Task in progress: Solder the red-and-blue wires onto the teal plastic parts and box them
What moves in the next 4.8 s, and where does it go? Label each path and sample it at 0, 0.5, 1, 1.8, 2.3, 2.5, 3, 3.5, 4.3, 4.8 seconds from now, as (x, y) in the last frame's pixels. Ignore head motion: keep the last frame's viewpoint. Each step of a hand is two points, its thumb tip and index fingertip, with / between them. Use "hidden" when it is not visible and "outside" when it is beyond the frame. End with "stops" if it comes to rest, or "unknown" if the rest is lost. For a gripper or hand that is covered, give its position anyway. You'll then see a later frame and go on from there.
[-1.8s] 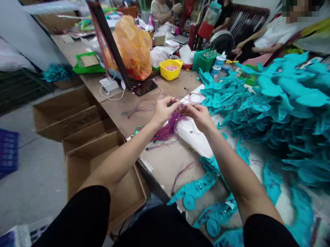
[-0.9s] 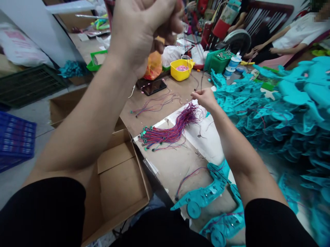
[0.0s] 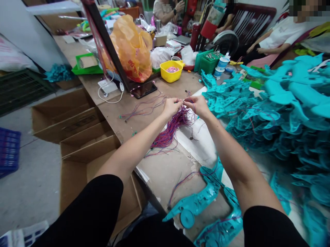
red-and-blue wire lead: (184, 102) (183, 103) (183, 106) (185, 90) (153, 95) (161, 149) (168, 153) (147, 106) (138, 111) hidden
red-and-blue wire lead: hidden hidden hidden hidden hidden hidden (155, 152) (155, 152) (157, 151) (164, 108)
left hand: (182, 102)/(183, 105) (181, 102)/(182, 106) (178, 98)/(180, 102) (179, 82)/(178, 87) (99, 85)/(109, 82) (125, 164)/(130, 165) (144, 171)/(147, 171) (122, 122)/(124, 119) (146, 153)/(146, 155) (141, 122)/(138, 123)
right hand: (183, 102)/(183, 103) (184, 104)/(183, 107) (184, 109)/(186, 111) (189, 90)/(189, 90) (209, 98)/(211, 100) (205, 117)/(206, 116) (202, 118)/(202, 117) (178, 89)/(176, 90) (167, 147)/(163, 143) (184, 100)/(183, 98)

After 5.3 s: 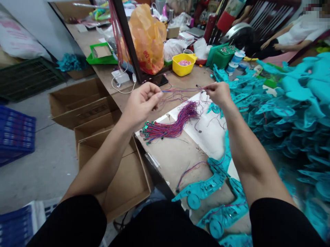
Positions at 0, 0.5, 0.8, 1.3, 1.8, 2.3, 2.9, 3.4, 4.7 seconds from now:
red-and-blue wire lead: (181, 90) (162, 101) (159, 104) (159, 104) hidden hidden hidden hidden hidden
red-and-blue wire lead: hidden hidden hidden hidden hidden hidden (172, 131) (179, 122) (192, 102)
left hand: (162, 94)/(158, 96) (143, 106)/(142, 105) (160, 142)/(156, 137) (153, 131)/(153, 133) (175, 112)/(174, 109) (157, 108)/(157, 111) (166, 137)/(167, 131) (172, 135)/(169, 120) (192, 92)/(192, 100)
right hand: (204, 86)/(204, 87) (179, 94)/(176, 90) (184, 105)/(181, 105) (171, 128)/(170, 130) (174, 113)/(172, 112) (179, 122)/(172, 122) (178, 129)/(177, 131) (192, 110)/(190, 108) (189, 100)/(188, 88)

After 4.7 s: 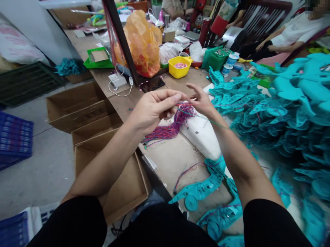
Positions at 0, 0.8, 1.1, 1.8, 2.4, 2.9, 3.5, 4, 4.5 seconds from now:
red-and-blue wire lead: (188, 102) (188, 107) (194, 100) (194, 115) (171, 125) (173, 142) (172, 110) (171, 105) (174, 101)
left hand: (184, 92)/(185, 100) (183, 102)/(183, 105) (179, 98)/(179, 101) (173, 107)/(171, 110) (143, 125)/(145, 123) (160, 140)/(161, 136) (154, 99)/(155, 100) (148, 102)/(149, 104) (163, 110)/(165, 111)
right hand: (186, 100)/(184, 89) (193, 103)/(193, 105) (200, 97)/(200, 102) (201, 114)/(204, 117) (195, 125)/(192, 123) (193, 137)/(188, 134) (188, 139)/(188, 134) (197, 126)/(193, 124) (182, 99)/(182, 100)

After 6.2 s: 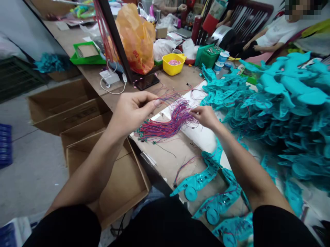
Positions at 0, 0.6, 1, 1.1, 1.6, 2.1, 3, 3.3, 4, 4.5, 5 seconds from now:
red-and-blue wire lead: (174, 101) (176, 99) (151, 79) (150, 86) (154, 101) (157, 119) (157, 119) (157, 119) hidden hidden hidden
red-and-blue wire lead: (184, 165) (184, 165) (184, 165) (184, 165) (184, 165) (184, 165) (184, 165) (184, 165) (185, 164) (203, 178) (204, 181)
white-handled soldering iron: hidden hidden hidden hidden hidden hidden hidden hidden hidden (236, 216) (229, 207)
left hand: (160, 99)/(160, 103) (160, 102)/(159, 105) (117, 73)/(113, 78) (112, 80)/(107, 85) (138, 102)/(138, 103) (148, 112)/(145, 106) (179, 149)/(180, 145) (181, 143)/(183, 141) (188, 168)/(183, 163) (202, 181)/(198, 175) (203, 183)/(198, 179)

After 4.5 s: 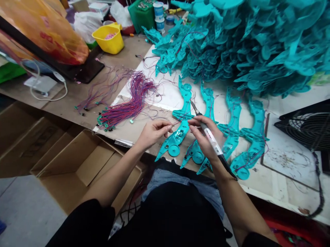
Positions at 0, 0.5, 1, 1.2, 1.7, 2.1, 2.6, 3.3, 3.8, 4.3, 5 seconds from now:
red-and-blue wire lead: (175, 124) (179, 127) (177, 127) (172, 121) (170, 130) (176, 135) (180, 135) stops
white-handled soldering iron: (209, 136) (204, 133) (196, 136) (214, 143) (257, 175) outside outside (222, 169) (214, 167) (213, 167) (221, 164)
left hand: (174, 126)/(173, 126) (178, 129)/(176, 129) (180, 128)/(175, 129) (173, 126)/(171, 127) (171, 133)/(169, 136) (175, 138)/(171, 137) (179, 139)/(174, 137) (180, 136)/(178, 137) stops
right hand: (190, 125)/(194, 116) (185, 123)/(189, 114) (180, 125)/(183, 118) (200, 128)/(196, 121) (246, 156)/(242, 149) (329, 185)/(318, 180) (323, 179)/(314, 176) (204, 154)/(203, 147) (197, 152)/(194, 146) (197, 152)/(194, 146) (205, 151)/(204, 143)

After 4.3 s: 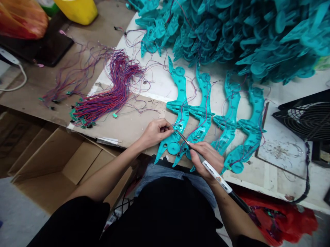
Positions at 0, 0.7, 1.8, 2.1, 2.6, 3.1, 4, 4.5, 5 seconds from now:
red-and-blue wire lead: (173, 128) (173, 127) (179, 122) (180, 124) (181, 124) (181, 124) (165, 132) stops
white-handled soldering iron: (209, 167) (218, 165) (225, 161) (218, 159) (215, 159) (221, 161) (271, 188) (253, 184) (244, 176)
left hand: (173, 130)/(172, 131) (173, 131)/(172, 131) (178, 122)/(178, 124) (178, 124)/(178, 126) (177, 124)/(178, 126) (178, 125)/(178, 126) (204, 137)/(202, 131) (197, 135)/(195, 135) (197, 133)/(197, 134)
right hand: (192, 150)/(188, 144) (200, 148)/(199, 141) (205, 143)/(204, 136) (199, 141)/(197, 137) (198, 142)/(195, 137) (203, 142)/(201, 136) (251, 161)/(253, 155) (231, 160)/(234, 153) (224, 155)/(224, 150)

